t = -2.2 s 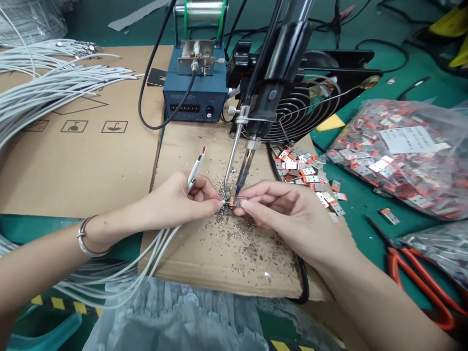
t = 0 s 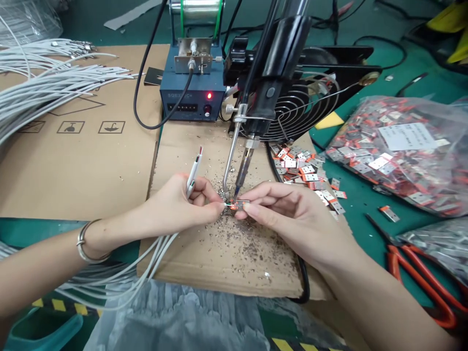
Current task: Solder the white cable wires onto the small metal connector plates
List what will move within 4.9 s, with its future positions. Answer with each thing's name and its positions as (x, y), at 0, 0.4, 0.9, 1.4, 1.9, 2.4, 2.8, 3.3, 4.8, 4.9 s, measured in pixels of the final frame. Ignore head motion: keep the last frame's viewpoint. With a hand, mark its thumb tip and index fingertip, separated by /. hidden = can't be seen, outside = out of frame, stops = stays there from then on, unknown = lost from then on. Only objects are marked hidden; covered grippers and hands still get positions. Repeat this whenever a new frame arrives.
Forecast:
bunch of white cables: (161, 248) (160, 248) (158, 250) (159, 249) (159, 250) (150, 298) (187, 285) (195, 343) outside outside
small metal connector with orange end: (239, 206) (234, 204) (239, 207) (239, 207) (240, 206) (245, 241) outside (231, 350) outside outside
left hand: (224, 208)/(217, 210) (221, 210)/(215, 211) (223, 211)/(218, 213) (221, 208)/(216, 212) (222, 211)/(216, 213) (226, 246)/(218, 248) (217, 333)/(214, 317) outside outside outside
right hand: (239, 206)/(239, 203) (234, 209)/(236, 205) (238, 210)/(239, 205) (239, 212)/(240, 204) (240, 212)/(241, 204) (244, 244)/(243, 240) outside/(287, 349) outside outside outside

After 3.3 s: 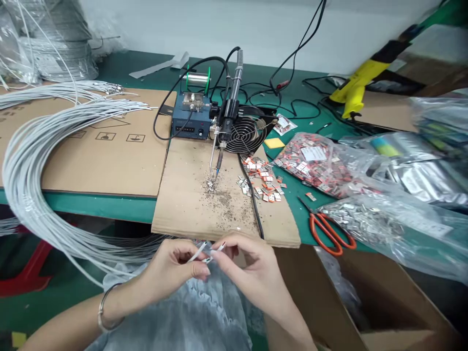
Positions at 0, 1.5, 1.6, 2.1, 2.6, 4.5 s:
bunch of white cables: (196, 254) (186, 248) (183, 246) (185, 252) (176, 256) (171, 197)
small metal connector with orange end: (217, 250) (213, 250) (210, 250) (210, 249) (213, 261) hidden
left hand: (210, 264)/(205, 269) (220, 256)/(201, 260) (219, 258)/(198, 260) (214, 254)/(201, 262) (210, 264)/(208, 276) (206, 178)/(201, 181)
right hand: (213, 252)/(213, 254) (216, 250)/(213, 257) (212, 251)/(210, 257) (211, 246)/(215, 262) (216, 260)/(217, 265) (267, 179)/(266, 182)

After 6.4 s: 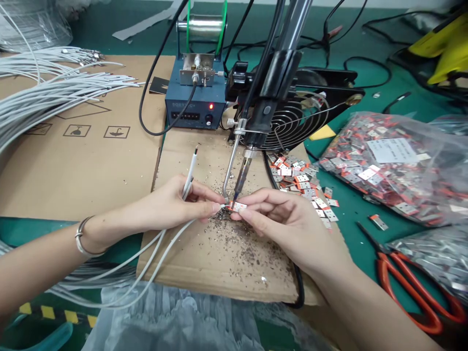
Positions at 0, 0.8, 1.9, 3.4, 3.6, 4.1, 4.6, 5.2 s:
bunch of white cables: (162, 240) (163, 240) (161, 241) (162, 245) (162, 244) (162, 245) (157, 256) (156, 264)
small metal connector with orange end: (238, 207) (237, 206) (237, 208) (239, 210) (238, 209) (240, 209) (237, 218) (235, 233)
left hand: (223, 210)/(224, 214) (221, 209)/(225, 212) (224, 211)/(216, 217) (221, 210)/(216, 217) (221, 210)/(214, 217) (220, 211)/(214, 217) (223, 222)/(218, 228) (226, 230)/(223, 241)
right hand: (235, 210)/(236, 206) (235, 208)/(237, 206) (234, 211)/(235, 207) (239, 212)/(237, 208) (237, 212)/(237, 209) (239, 216)/(238, 207) (239, 217)/(235, 217) (252, 237)/(237, 229)

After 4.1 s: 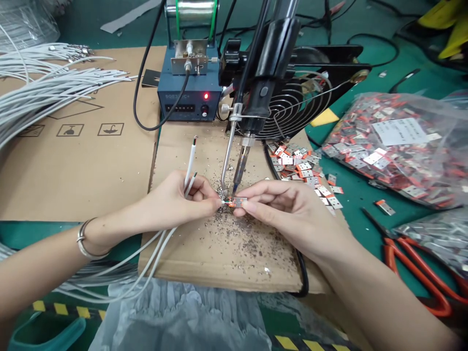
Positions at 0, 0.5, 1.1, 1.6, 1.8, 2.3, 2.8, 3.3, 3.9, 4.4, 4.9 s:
bunch of white cables: (161, 242) (157, 253) (156, 261) (155, 261) (158, 256) (160, 249) (161, 250) (162, 249) (200, 273) (202, 340) outside
small metal connector with orange end: (239, 202) (237, 211) (235, 226) (232, 224) (234, 212) (235, 203) (238, 205) (235, 204) (281, 321) outside outside
left hand: (219, 204)/(213, 211) (222, 216)/(218, 222) (226, 224)/(223, 234) (225, 218)/(219, 229) (220, 211)/(214, 220) (221, 204)/(214, 211) (220, 207)/(216, 211) (217, 206)/(214, 212) (231, 301)/(231, 298) outside outside
right hand: (238, 208)/(237, 200) (239, 210)/(235, 210) (253, 229)/(237, 222) (238, 221)/(229, 219) (234, 215)/(231, 211) (234, 206)/(233, 202) (236, 209)/(235, 204) (235, 207)/(234, 202) (293, 333)/(277, 327) outside outside

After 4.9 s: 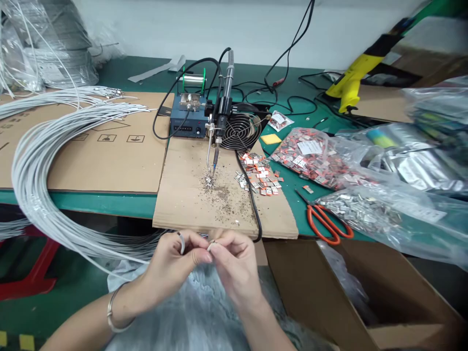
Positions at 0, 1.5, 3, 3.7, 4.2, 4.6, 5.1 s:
bunch of white cables: (182, 245) (166, 231) (169, 197) (170, 197) stops
small metal connector with orange end: (211, 246) (201, 235) hidden hidden hidden hidden hidden
small metal connector with orange end: hidden hidden (259, 178) (218, 174) stops
left hand: (214, 249)/(208, 256) (200, 236)/(198, 247) (208, 173)/(204, 179) (211, 176)/(213, 182) stops
right hand: (210, 244)/(213, 254) (202, 238)/(201, 230) (258, 178)/(262, 182) (215, 174)/(217, 175) (218, 174)/(217, 173) stops

